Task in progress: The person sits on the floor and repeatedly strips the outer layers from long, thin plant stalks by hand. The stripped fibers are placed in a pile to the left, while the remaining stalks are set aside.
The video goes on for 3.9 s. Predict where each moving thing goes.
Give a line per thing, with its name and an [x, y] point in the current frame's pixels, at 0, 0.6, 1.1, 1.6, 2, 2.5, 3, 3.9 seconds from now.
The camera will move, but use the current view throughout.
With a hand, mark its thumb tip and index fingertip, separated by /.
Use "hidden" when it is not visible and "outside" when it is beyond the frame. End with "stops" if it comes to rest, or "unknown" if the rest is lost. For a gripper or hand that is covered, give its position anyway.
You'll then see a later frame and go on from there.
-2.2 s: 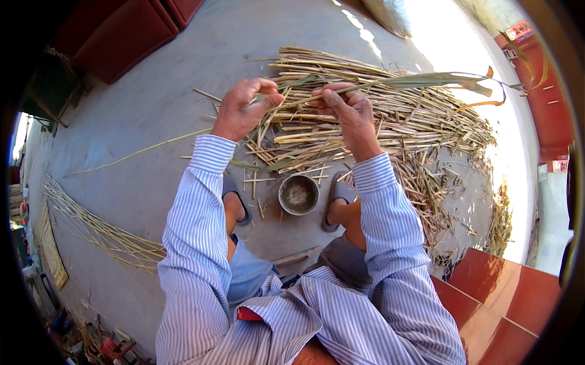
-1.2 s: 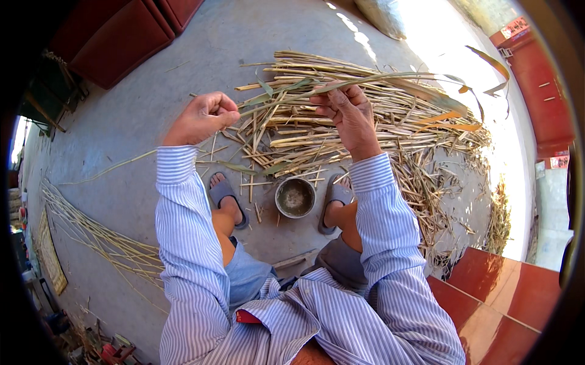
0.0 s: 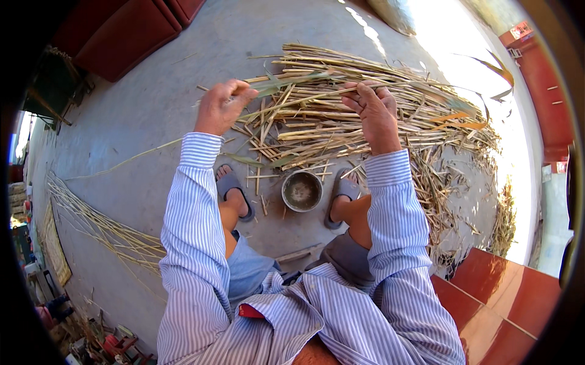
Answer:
thin stalk with long leaves: [285, 105] [278, 108] [281, 105] [258, 95] [295, 111] [305, 107] [304, 105] [300, 101]
left hand: [250, 95]/[242, 89] [268, 91]/[254, 81] [277, 108]/[271, 106] [260, 90]/[254, 90] [284, 119]/[280, 116] [297, 102]/[295, 106] [300, 108]/[289, 96] [303, 105]/[301, 101]
right hand: [363, 83]/[359, 83] [353, 83]/[349, 84] [356, 82]/[348, 86] [420, 98]/[411, 98] [350, 92]/[345, 94] [337, 98]/[332, 93] [348, 89]/[341, 89] [342, 88]/[334, 91]

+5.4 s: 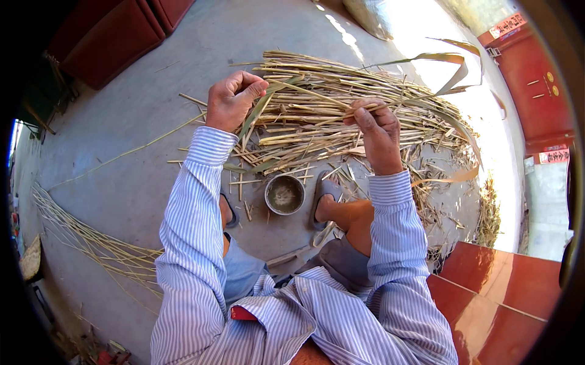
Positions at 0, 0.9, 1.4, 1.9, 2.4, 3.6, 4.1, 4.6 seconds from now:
thin stalk with long leaves: [251, 89] [139, 192] [135, 259] hidden hidden hidden hidden hidden
dry tan stalk with dark tip: hidden hidden hidden hidden hidden [346, 153] [351, 129] [332, 113]
left hand: [262, 85]/[259, 86] [186, 171]/[180, 170] [136, 268]/[133, 265] [202, 160]/[194, 150] [253, 201]/[246, 195] [295, 206]/[293, 203] [314, 150]/[316, 138] [282, 119]/[277, 110]
right hand: [371, 105]/[367, 101] [372, 91]/[364, 86] [340, 104]/[341, 99] [323, 138]/[325, 141] [270, 153]/[270, 158] [346, 146]/[346, 149] [348, 122]/[345, 127] [345, 103]/[337, 107]

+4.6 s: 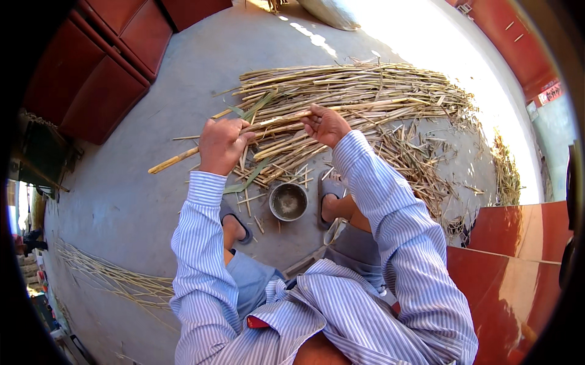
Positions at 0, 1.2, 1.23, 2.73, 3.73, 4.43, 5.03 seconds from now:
dry tan stalk with dark tip: [300, 115] [261, 114] [262, 113] [256, 121] [274, 112] [277, 113] [271, 108]
left hand: [252, 134]/[246, 127] [221, 127]/[214, 124] [217, 125]/[209, 124] [204, 147]/[196, 144] [241, 131]/[234, 131] [264, 123]/[260, 119] [230, 116]/[227, 122]
right hand: [313, 102]/[308, 108] [311, 95]/[307, 101] [316, 95]/[311, 101] [320, 83]/[315, 88] [307, 93]/[304, 97] [299, 93]/[295, 101] [323, 83]/[319, 84]

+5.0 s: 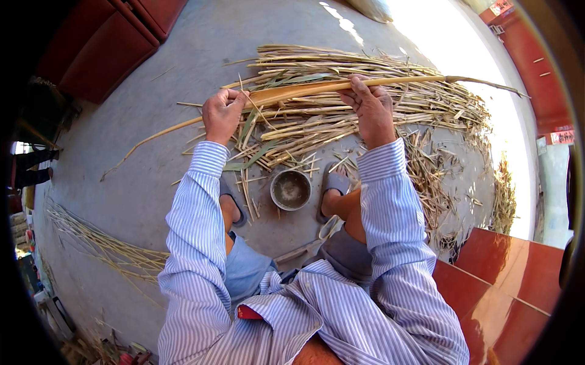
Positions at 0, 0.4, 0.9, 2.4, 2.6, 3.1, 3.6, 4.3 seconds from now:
dry tan stalk with dark tip: [294, 92] [284, 105] [294, 98] [297, 97] [294, 101] [286, 111] stops
left hand: [245, 92]/[240, 98] [206, 101]/[201, 99] [225, 120]/[220, 116] [275, 109]/[268, 106] [255, 93]/[247, 94] [260, 106]/[250, 98] [270, 98]/[265, 97] [270, 121]/[261, 118]
right hand: [360, 77]/[354, 77] [378, 81]/[369, 79] [382, 79]/[377, 77] [368, 79]/[353, 80] [367, 81]/[352, 82] [380, 81]/[367, 82] [376, 83]/[357, 83] [372, 83]/[364, 87]

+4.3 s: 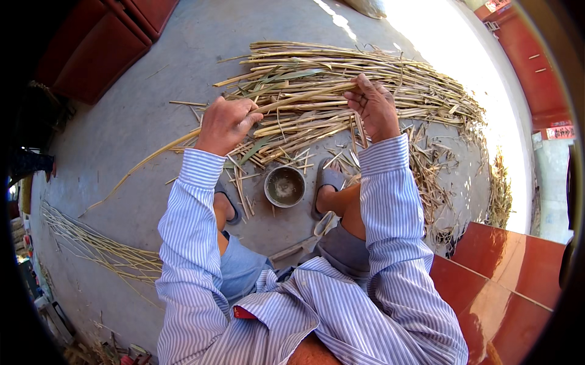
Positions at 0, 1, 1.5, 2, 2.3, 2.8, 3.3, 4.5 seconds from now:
dry tan stalk with dark tip: [279, 104] [157, 195] [145, 276] hidden hidden hidden hidden hidden
thick yellow stalk: hidden hidden hidden hidden hidden [337, 133] [306, 112] [321, 107]
left hand: [260, 117]/[252, 114] [192, 186]/[187, 188] [152, 274]/[146, 271] [229, 153]/[216, 146] [240, 173]/[231, 167] [241, 176]/[239, 161] [241, 140]/[236, 126] [245, 129]/[231, 132]
right hand: [364, 76]/[356, 81] [361, 70]/[349, 70] [340, 77]/[333, 78] [328, 126]/[331, 127] [311, 147]/[311, 149] [325, 130]/[323, 134] [268, 116]/[261, 118] [329, 109]/[321, 105]

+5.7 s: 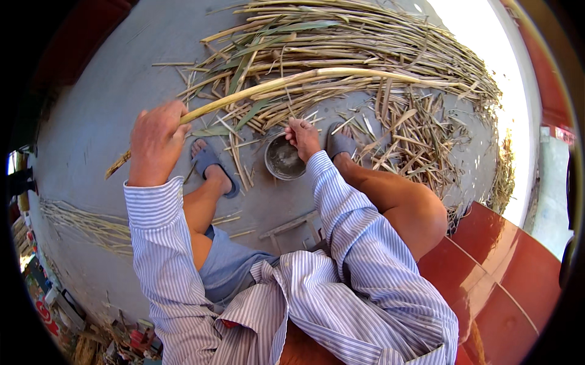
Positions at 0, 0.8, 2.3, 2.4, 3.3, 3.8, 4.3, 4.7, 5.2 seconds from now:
thick yellow stalk: [292, 79] [300, 94] [255, 102] [254, 101] [255, 101] [247, 111] [241, 92] [266, 86] [332, 67]
left hand: [184, 126]/[177, 120] [244, 109]/[223, 110] [223, 132]/[208, 127] [226, 131]/[209, 126] [219, 118]/[205, 117] [233, 134]/[215, 130] [200, 123]/[186, 122] [209, 113]/[196, 110] [236, 96]/[221, 90]
right hand: [292, 119]/[290, 124] [353, 80]/[342, 77] [356, 65]/[347, 66] [357, 63]/[350, 67] [374, 69]/[369, 76] [359, 85]/[351, 88] [366, 69]/[361, 74] [433, 65]/[427, 69] [435, 58]/[426, 62]

